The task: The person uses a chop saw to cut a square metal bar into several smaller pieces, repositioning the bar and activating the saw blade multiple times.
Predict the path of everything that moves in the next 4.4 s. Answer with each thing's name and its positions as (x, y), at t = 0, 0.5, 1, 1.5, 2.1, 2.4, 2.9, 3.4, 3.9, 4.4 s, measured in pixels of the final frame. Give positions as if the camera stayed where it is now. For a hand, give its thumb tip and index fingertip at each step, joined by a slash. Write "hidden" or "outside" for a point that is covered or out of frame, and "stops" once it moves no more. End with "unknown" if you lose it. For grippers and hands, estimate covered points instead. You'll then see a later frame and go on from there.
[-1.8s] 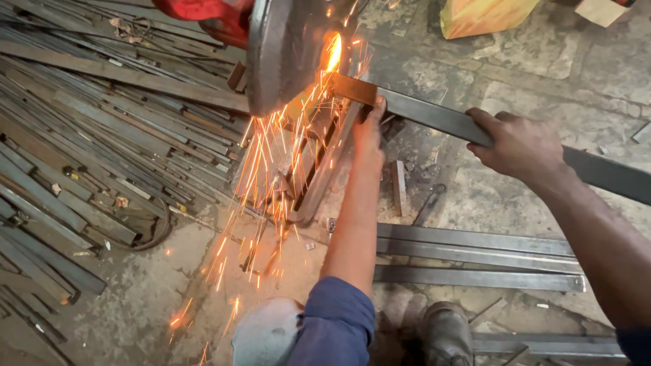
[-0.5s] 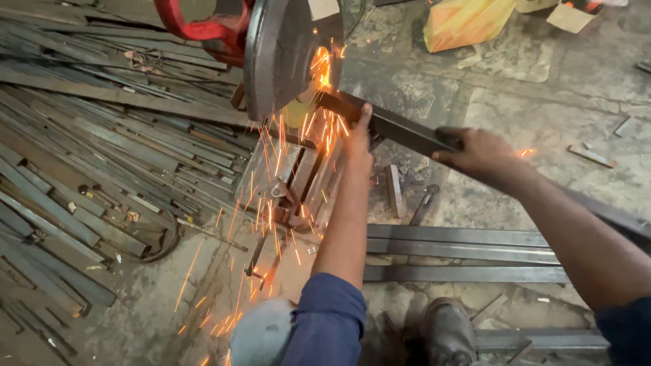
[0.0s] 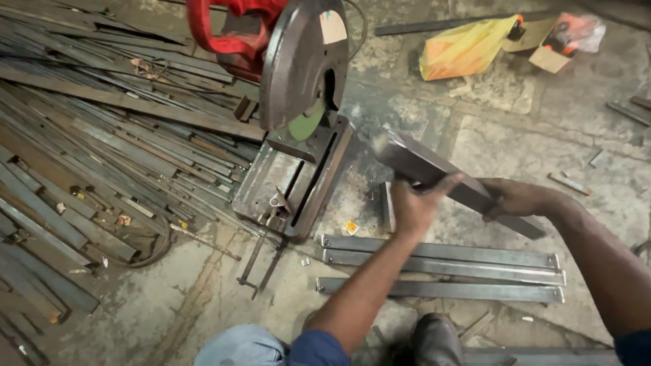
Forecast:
long square steel tube: (463, 189) (486, 195) (433, 166) (471, 168) (468, 169) (467, 166) (464, 173) (468, 176) (470, 182) (423, 174)
left hand: (462, 179)/(437, 177) (522, 211)/(477, 177) (425, 147)/(393, 147) (378, 120)/(374, 123) (376, 118)/(373, 122) (375, 117)/(372, 122) (393, 124)/(386, 126) (477, 167)/(442, 164) (513, 193)/(450, 172) (441, 215)/(428, 214)
right hand: (483, 222)/(470, 186) (498, 213)/(480, 194) (459, 196)/(467, 167) (447, 170)/(452, 146) (441, 168)/(445, 145) (442, 164)/(444, 142) (455, 196)/(459, 156) (496, 201)/(483, 164) (478, 196)/(471, 183) (449, 180)/(439, 155)

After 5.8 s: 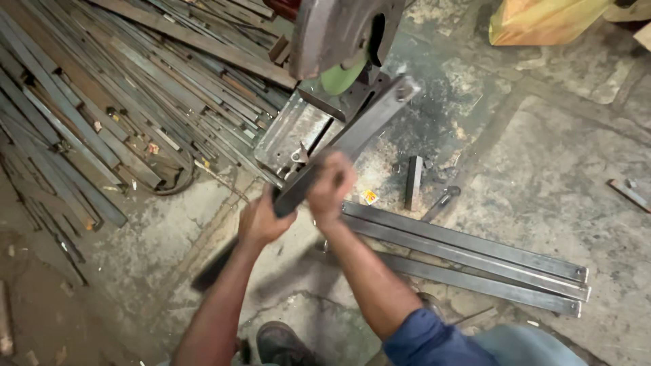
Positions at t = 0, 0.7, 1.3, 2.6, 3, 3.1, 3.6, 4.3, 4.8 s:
long square steel tube: (305, 181) (293, 192) (295, 195) (296, 191) (291, 197) (290, 198) (293, 193) (291, 191) (292, 198)
left hand: (295, 211)/(274, 185) (294, 231)/(274, 221) (293, 230)/(269, 222) (292, 232)/(272, 221) (277, 223)/(281, 227) (284, 230)/(280, 229) (291, 230)/(273, 224) (283, 227)/(272, 220) (293, 239)/(282, 227)
right hand: (337, 155)/(334, 153) (306, 136)/(324, 133) (308, 136)/(320, 134) (309, 133)/(320, 133) (311, 131)/(312, 133) (307, 133)/(315, 131) (306, 132)/(317, 132) (322, 133)/(318, 134) (307, 134)/(319, 132)

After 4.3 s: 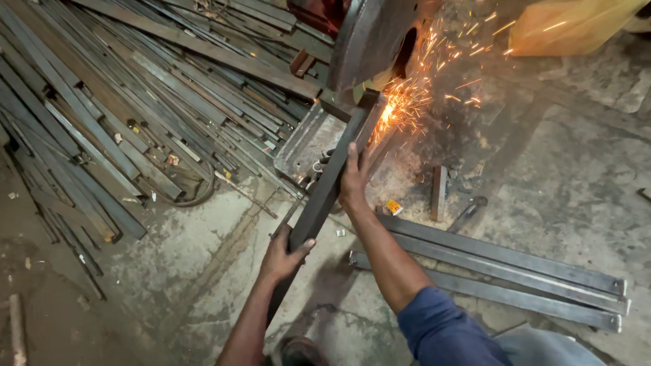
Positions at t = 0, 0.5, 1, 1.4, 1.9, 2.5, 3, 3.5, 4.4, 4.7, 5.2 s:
long square steel tube: (319, 205) (320, 212) (319, 211) (316, 209) (317, 206) (317, 205) (314, 209) (307, 209) (208, 223) (229, 198) (445, 113)
left hand: (312, 243)/(299, 235) (323, 255)/(309, 242) (321, 250)/(310, 239) (317, 248)/(306, 242) (311, 246)/(289, 232) (298, 234)/(300, 238) (314, 247)/(299, 235) (308, 246)/(293, 234) (220, 242)/(221, 226) (237, 201)/(244, 187) (312, 65)/(316, 51)
right hand: (351, 145)/(345, 147) (335, 148)/(345, 145) (336, 145)/(346, 142) (336, 145)/(343, 145) (335, 145)/(346, 143) (341, 146)/(337, 150) (337, 146)/(344, 145) (329, 145)/(340, 142) (211, 259)/(209, 207) (185, 221)/(204, 156) unknown

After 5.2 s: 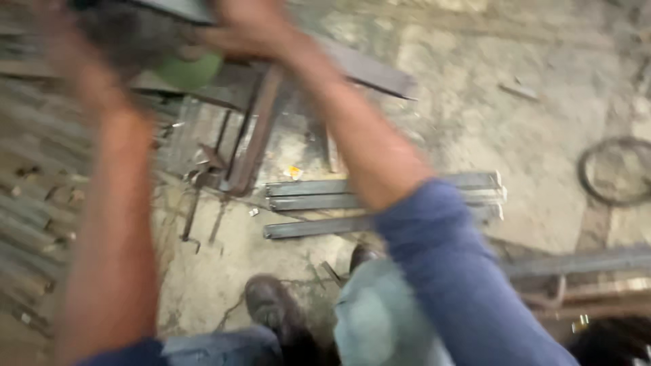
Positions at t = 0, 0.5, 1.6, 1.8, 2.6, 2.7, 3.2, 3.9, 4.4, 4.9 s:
long square steel tube: (275, 36) (406, 34) (402, 50) (400, 51) (405, 71) (408, 69) (404, 66) (400, 81) (408, 87) (387, 75)
left hand: (75, 10)/outside (281, 16)/(284, 25) (288, 17)/(295, 23) (286, 19)/(293, 27) (277, 17)/(274, 19) (279, 20)/(282, 21) (292, 15)/(280, 25) (286, 19)/(295, 25) (289, 16)/(289, 30) (330, 40)/(321, 52)

